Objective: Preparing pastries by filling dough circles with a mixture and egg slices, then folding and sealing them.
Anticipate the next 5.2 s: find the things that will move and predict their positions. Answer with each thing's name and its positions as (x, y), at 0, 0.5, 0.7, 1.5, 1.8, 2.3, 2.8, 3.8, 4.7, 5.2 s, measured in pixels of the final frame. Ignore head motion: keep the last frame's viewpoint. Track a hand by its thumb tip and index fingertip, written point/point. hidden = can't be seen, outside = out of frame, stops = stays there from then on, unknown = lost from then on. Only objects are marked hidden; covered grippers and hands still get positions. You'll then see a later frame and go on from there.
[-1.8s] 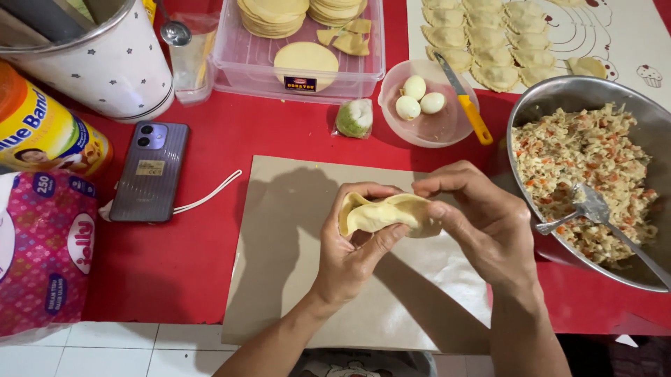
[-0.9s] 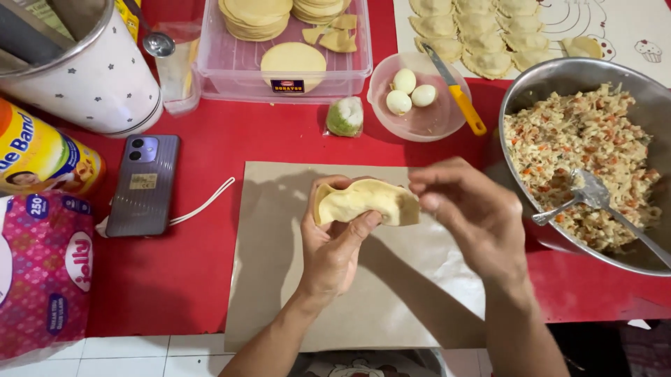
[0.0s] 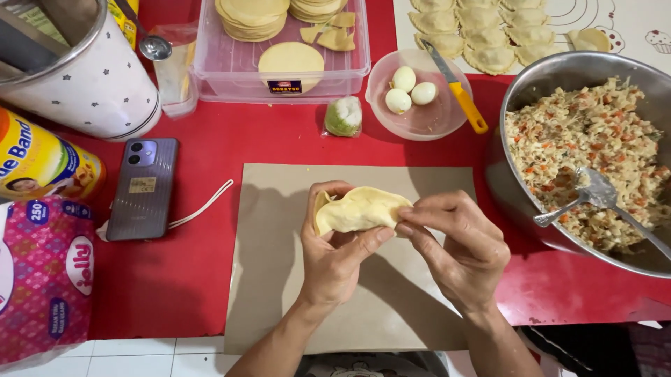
folded half-moon pastry: (362, 212) (366, 215) (365, 214) (373, 215) (374, 216) (374, 214) (373, 216) (380, 233) (379, 234) (358, 236)
left hand: (390, 234)/(352, 196) (396, 239)/(359, 197) (396, 239)/(357, 196) (406, 236)/(369, 195) (406, 235)/(370, 195) (404, 233)/(369, 192) (406, 236)/(371, 197) (395, 250)/(380, 218) (388, 254)/(370, 222) (385, 248)/(363, 220)
right hand: (400, 228)/(407, 212) (414, 221)/(412, 216) (424, 224)/(417, 214) (416, 219)/(420, 209) (415, 215)/(421, 210) (412, 217)/(421, 210) (413, 213)/(418, 208) (393, 222)/(393, 209) (372, 265)/(359, 217) (361, 238)/(341, 207)

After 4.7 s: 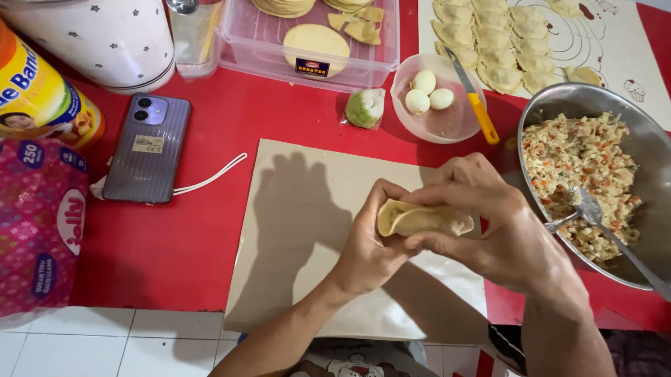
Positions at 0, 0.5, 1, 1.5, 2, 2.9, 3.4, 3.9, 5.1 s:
folded half-moon pastry: (421, 220) (405, 219) (412, 212) (401, 210) (393, 181) (392, 179) (379, 186) (381, 186) (390, 189)
left hand: (429, 240)/(407, 208) (430, 233)/(407, 205) (427, 229)/(407, 203) (415, 227)/(398, 197) (390, 187)/(373, 165) (397, 184)/(379, 154) (396, 193)/(371, 165) (388, 195)/(365, 166) (395, 202)/(378, 174)
right hand: (413, 248)/(406, 201) (412, 220)/(394, 188) (411, 218)/(405, 181) (391, 221)/(377, 185) (450, 188)/(441, 160) (427, 184)/(431, 184) (403, 187)/(409, 179) (412, 179)/(408, 174) (410, 185)/(402, 170)

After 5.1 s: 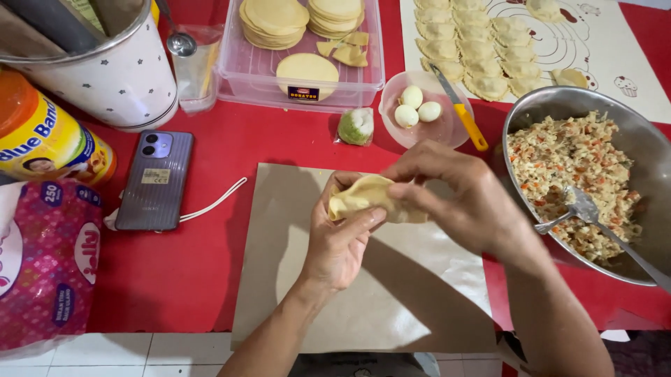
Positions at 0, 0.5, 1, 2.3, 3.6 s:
folded half-moon pastry: (375, 200) (373, 190) (374, 194) (370, 206) (403, 182)
left hand: (382, 212)/(365, 187) (370, 200)/(355, 181) (379, 207)/(359, 183) (402, 211)/(376, 181) (397, 195)/(372, 171)
right hand: (392, 195)/(385, 181) (407, 195)/(403, 183) (394, 186)/(399, 187) (384, 185)/(388, 183) (406, 175)/(404, 164)

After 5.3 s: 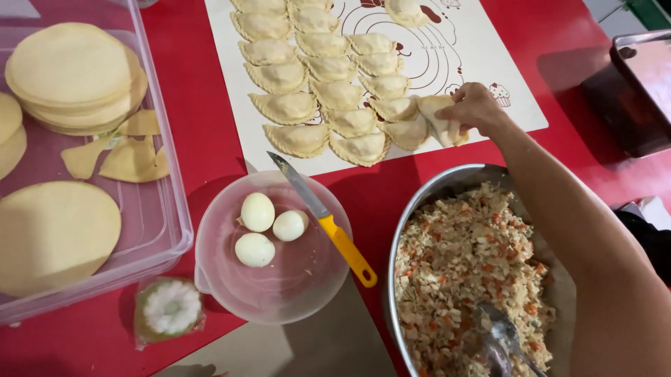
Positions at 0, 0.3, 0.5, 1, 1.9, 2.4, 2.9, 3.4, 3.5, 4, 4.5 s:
folded half-moon pastry: (440, 118) (439, 119) (451, 104) (456, 115) (445, 135) stops
round dough circle: (55, 236) (55, 236) (55, 236) (55, 236) (55, 236) (55, 236) (55, 236) (55, 236) (55, 236) (55, 236) (62, 222)
right hand: (442, 118)/(451, 104) (436, 121)/(444, 110) (455, 97)/(465, 89) (475, 107)/(479, 102) (276, 198)/(264, 193) outside outside outside outside outside outside

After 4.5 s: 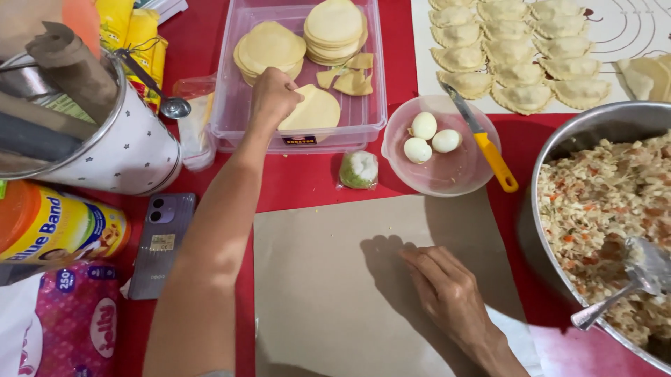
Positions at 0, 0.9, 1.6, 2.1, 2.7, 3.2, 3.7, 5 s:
round dough circle: (309, 109) (393, 249) (370, 304) stops
metal spoon with ornate handle: (619, 295) (619, 295) (619, 295) (619, 295) (577, 275) (523, 218) (530, 224) (463, 241)
long metal spoon: (658, 272) (658, 272) (658, 272) outside outside (639, 256) (612, 273) (587, 310)
left hand: (295, 102)/(286, 100) (385, 231)/(383, 237) (348, 278)/(351, 267) (434, 303)/(439, 287) (581, 307)/(587, 296) (532, 244)/(525, 252) (544, 247)/(535, 263) (456, 326)/(452, 293)
right hand: (414, 263)/(403, 255) (415, 281)/(408, 233) (418, 327)/(417, 305) outside outside outside outside/(653, 303) (646, 337)/(637, 320)

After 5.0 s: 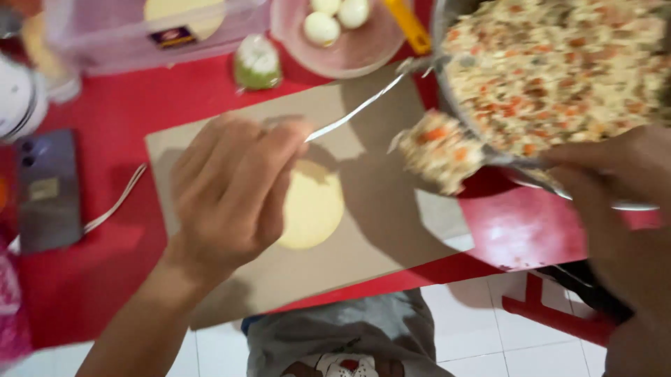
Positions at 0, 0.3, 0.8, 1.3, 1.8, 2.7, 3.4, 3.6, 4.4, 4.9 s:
metal spoon with ornate handle: (362, 107) (254, 213) (258, 217) (267, 226) (268, 232) (268, 238) (266, 238) (266, 241) (258, 232) (247, 228)
long metal spoon: (503, 160) (339, 192) (313, 184) (314, 186) (315, 191) (321, 192) (306, 192) (307, 198) (336, 198) (325, 205)
left hand: (288, 163)/(304, 137) (183, 267)/(200, 247) (195, 253)/(205, 255) (200, 270)/(224, 261) (208, 275)/(230, 262) (210, 290)/(234, 270) (210, 290)/(228, 271) (209, 295)/(226, 279) (206, 282)/(217, 267) (186, 280)/(202, 265)
right hand: (556, 170)/(548, 154) (367, 181)/(369, 183) (346, 167)/(339, 178) (350, 168)/(341, 179) (344, 175)/(348, 185) (372, 182)/(361, 192) (359, 183)/(336, 190) (354, 186)/(336, 196) (390, 196)/(376, 204) (389, 211)/(366, 212)

